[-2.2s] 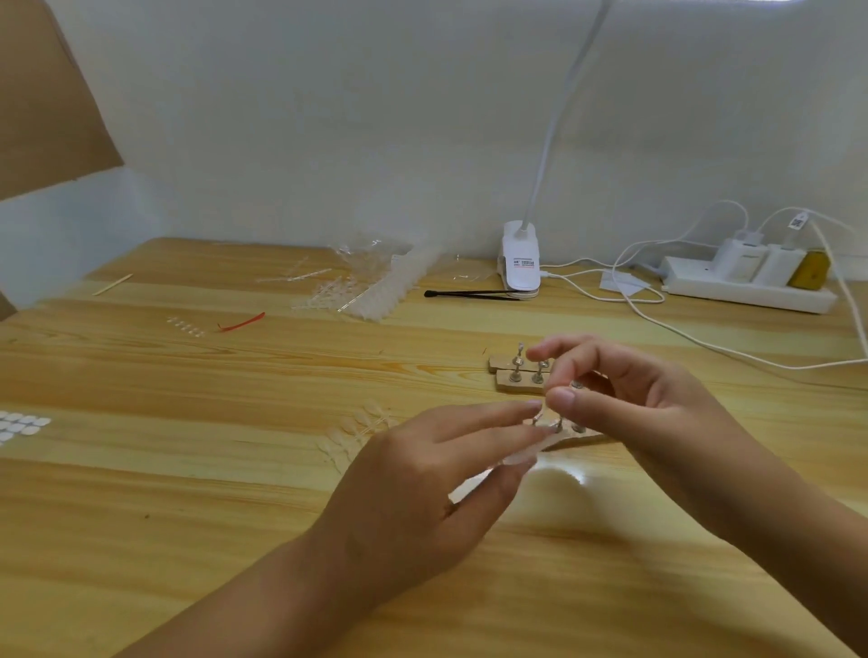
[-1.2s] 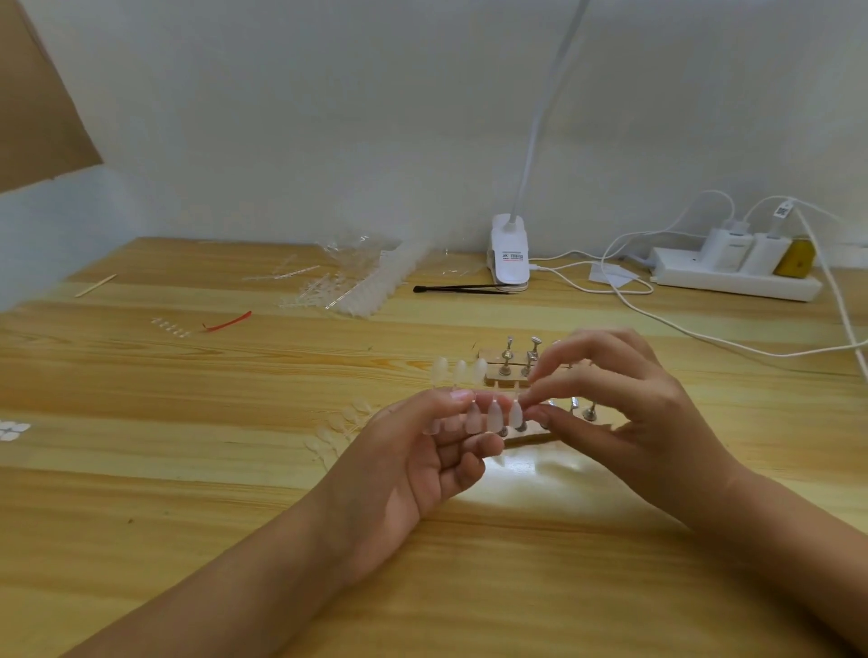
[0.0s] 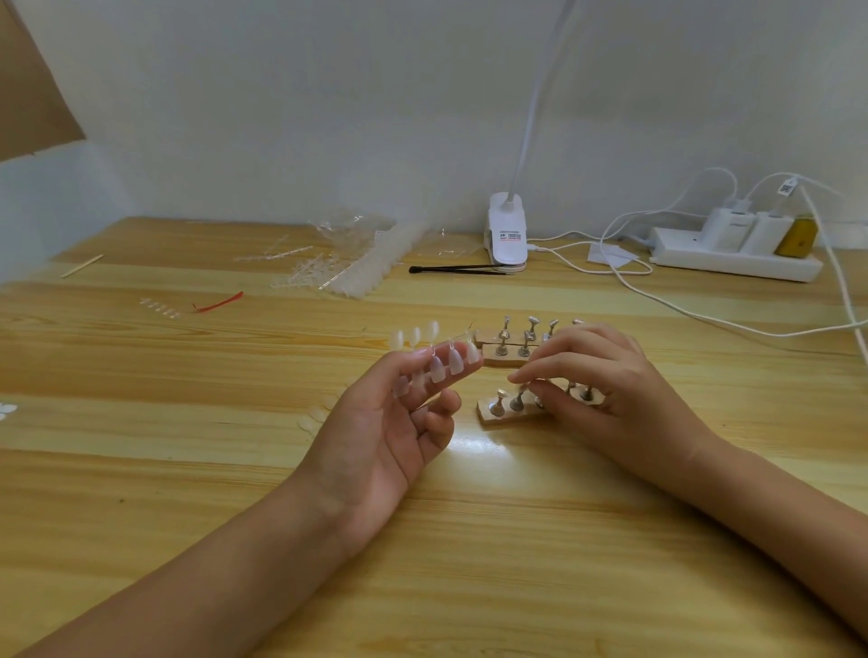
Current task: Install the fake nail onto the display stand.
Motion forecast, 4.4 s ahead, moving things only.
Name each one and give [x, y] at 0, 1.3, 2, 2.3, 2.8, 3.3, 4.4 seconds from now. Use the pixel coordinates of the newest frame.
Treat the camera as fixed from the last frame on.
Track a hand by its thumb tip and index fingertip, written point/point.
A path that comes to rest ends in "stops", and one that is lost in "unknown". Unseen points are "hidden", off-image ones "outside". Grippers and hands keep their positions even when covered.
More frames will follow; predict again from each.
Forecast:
clear strip of fake nails: [434, 353] [496, 420] [524, 444] [495, 394] [516, 421] [528, 441] [523, 434]
clear fake nail: hidden [510, 399] [527, 386] [517, 382] [550, 366] [546, 384] hidden
left hand: [442, 352]/[473, 347] [505, 421]/[537, 440] [524, 451]/[556, 457] [491, 396]/[529, 404] [509, 414]/[540, 427] [517, 430]/[557, 453] [532, 436]/[547, 442]
right hand: [533, 388]/[515, 381] [500, 405]/[510, 396] [532, 391]/[527, 388] [521, 400]/[512, 378] [561, 377]/[545, 355] [555, 398]/[541, 382] [517, 414]/[516, 414]

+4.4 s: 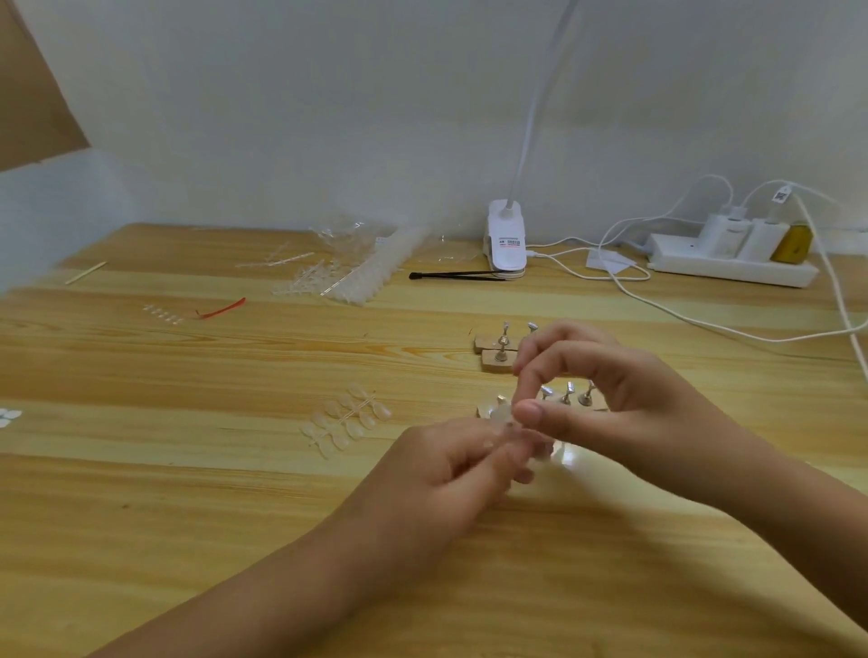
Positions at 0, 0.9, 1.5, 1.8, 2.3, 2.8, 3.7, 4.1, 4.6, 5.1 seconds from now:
clear strip of fake nails: [522, 440] [533, 478] [537, 476] [545, 484] [556, 511] [554, 509] [565, 507] [571, 506] [575, 537] [575, 536]
clear fake nail: hidden [521, 411] [525, 417] [568, 373] [573, 383] stops
clear fake nail: hidden [504, 430] [502, 413] [506, 421] [518, 437] [520, 438] [582, 430] [570, 432] [561, 459] [557, 440]
left hand: [530, 441]/[546, 447] [539, 467]/[570, 470] [536, 453]/[576, 475] [539, 467]/[581, 488] [552, 488]/[585, 508] [552, 488]/[585, 509] [571, 538]/[588, 517] [546, 475]/[591, 506] [564, 517]/[590, 535] [562, 509]/[599, 537]
right hand: [516, 420]/[515, 419] [533, 424]/[519, 413] [549, 429]/[519, 407] [570, 395]/[560, 361] [574, 402]/[569, 383] [572, 399]/[565, 366] [582, 444]/[585, 450] [577, 433]/[563, 428] [566, 476]/[564, 461] [566, 462]/[554, 431]

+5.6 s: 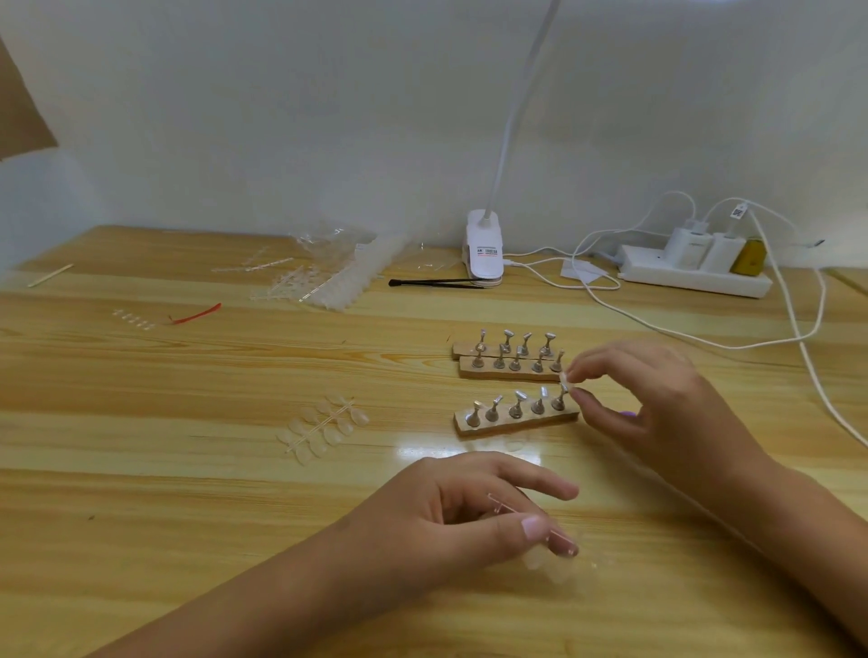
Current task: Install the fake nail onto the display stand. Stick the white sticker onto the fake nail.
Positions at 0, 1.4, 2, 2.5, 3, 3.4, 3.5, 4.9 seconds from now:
clear strip of fake nails: [548, 540] [330, 383] stops
sheet of white stickers: hidden hidden [426, 340] [505, 413] [486, 440] [471, 443] [470, 447] [472, 461]

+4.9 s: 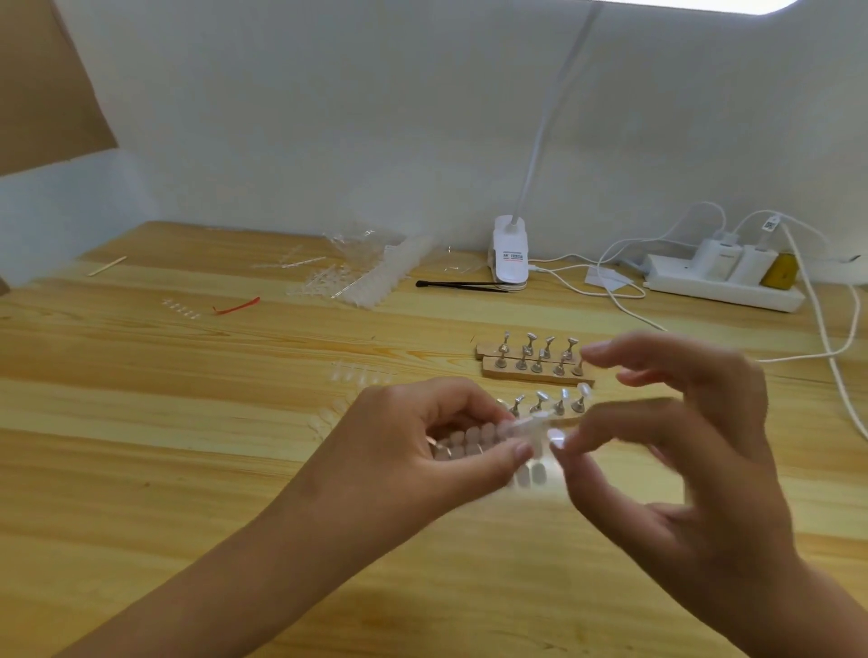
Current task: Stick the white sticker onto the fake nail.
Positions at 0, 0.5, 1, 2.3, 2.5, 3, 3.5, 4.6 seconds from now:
sheet of white stickers: [499, 445] [297, 352] [142, 390] stops
metal nail holder peg: [515, 407] [515, 407] [515, 407] [516, 404] [516, 404] [515, 408] [526, 404] [557, 396]
small white sticker: [556, 437] hidden hidden hidden hidden [555, 380] [576, 367] [561, 393]
left hand: [534, 454]/[522, 430] [336, 367]/[332, 325] [223, 403]/[231, 345] [505, 410]/[507, 403] [515, 407]/[514, 382] [512, 413]/[505, 406] [532, 406]/[523, 393] [558, 404]/[559, 396]
right hand: [554, 436]/[561, 441] [589, 400]/[570, 365] [575, 366]/[565, 366] [574, 372]/[578, 372] [575, 373]/[578, 372] [554, 393]/[559, 385] [564, 375]/[579, 360] [569, 392]/[576, 332]

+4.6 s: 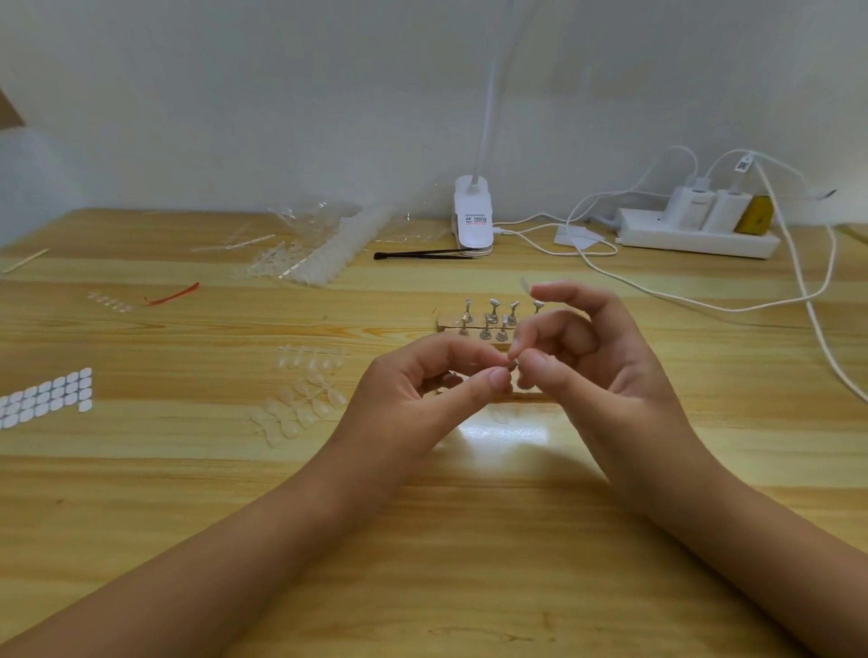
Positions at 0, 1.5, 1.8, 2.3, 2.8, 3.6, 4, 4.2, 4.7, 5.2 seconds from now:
metal nail holder peg: [511, 365] [506, 370] [507, 370] [508, 371] [509, 374] [511, 364] [510, 364] [509, 359] [518, 388] [517, 384]
left hand: [512, 374]/[515, 364] [497, 382]/[505, 375] [497, 380]/[505, 374] [498, 384]/[503, 377] [501, 384]/[500, 374] [503, 372]/[512, 364] [504, 372]/[514, 373] [501, 368]/[509, 374] [509, 396]/[513, 396] [515, 394]/[522, 400]
right hand: [525, 360]/[530, 291] [531, 362]/[515, 373] [533, 360]/[514, 372] [531, 360]/[515, 369] [527, 362]/[511, 369] [527, 366]/[514, 353] [523, 365]/[513, 345] [521, 369]/[520, 353] [527, 388]/[524, 383] [522, 378]/[532, 377]

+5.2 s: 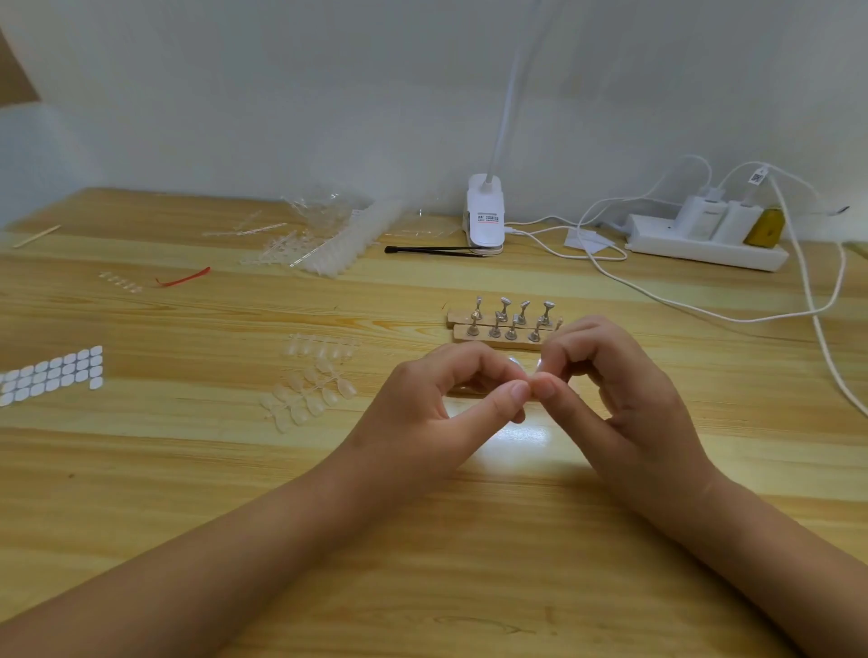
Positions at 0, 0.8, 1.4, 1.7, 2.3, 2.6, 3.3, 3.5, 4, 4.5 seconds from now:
metal nail holder peg: [530, 381] [534, 384] [531, 377] [529, 375] [530, 380] [529, 372] [532, 367] [519, 368] [524, 366] [529, 361]
left hand: [528, 391]/[534, 397] [529, 386]/[534, 419] [526, 384]/[528, 402] [535, 395]/[523, 412] [541, 403]/[528, 423] [530, 383]/[530, 408] [530, 371]/[529, 402] [503, 342]/[518, 383] [508, 350]/[523, 382] [509, 357]/[527, 381]
right hand: [535, 375]/[544, 375] [553, 365]/[545, 405] [539, 378]/[536, 364] [538, 377]/[538, 366] [537, 381]/[532, 373] [538, 377]/[531, 372] [540, 372]/[533, 370] [536, 377]/[532, 377] [533, 377]/[533, 374] [539, 370]/[531, 362]

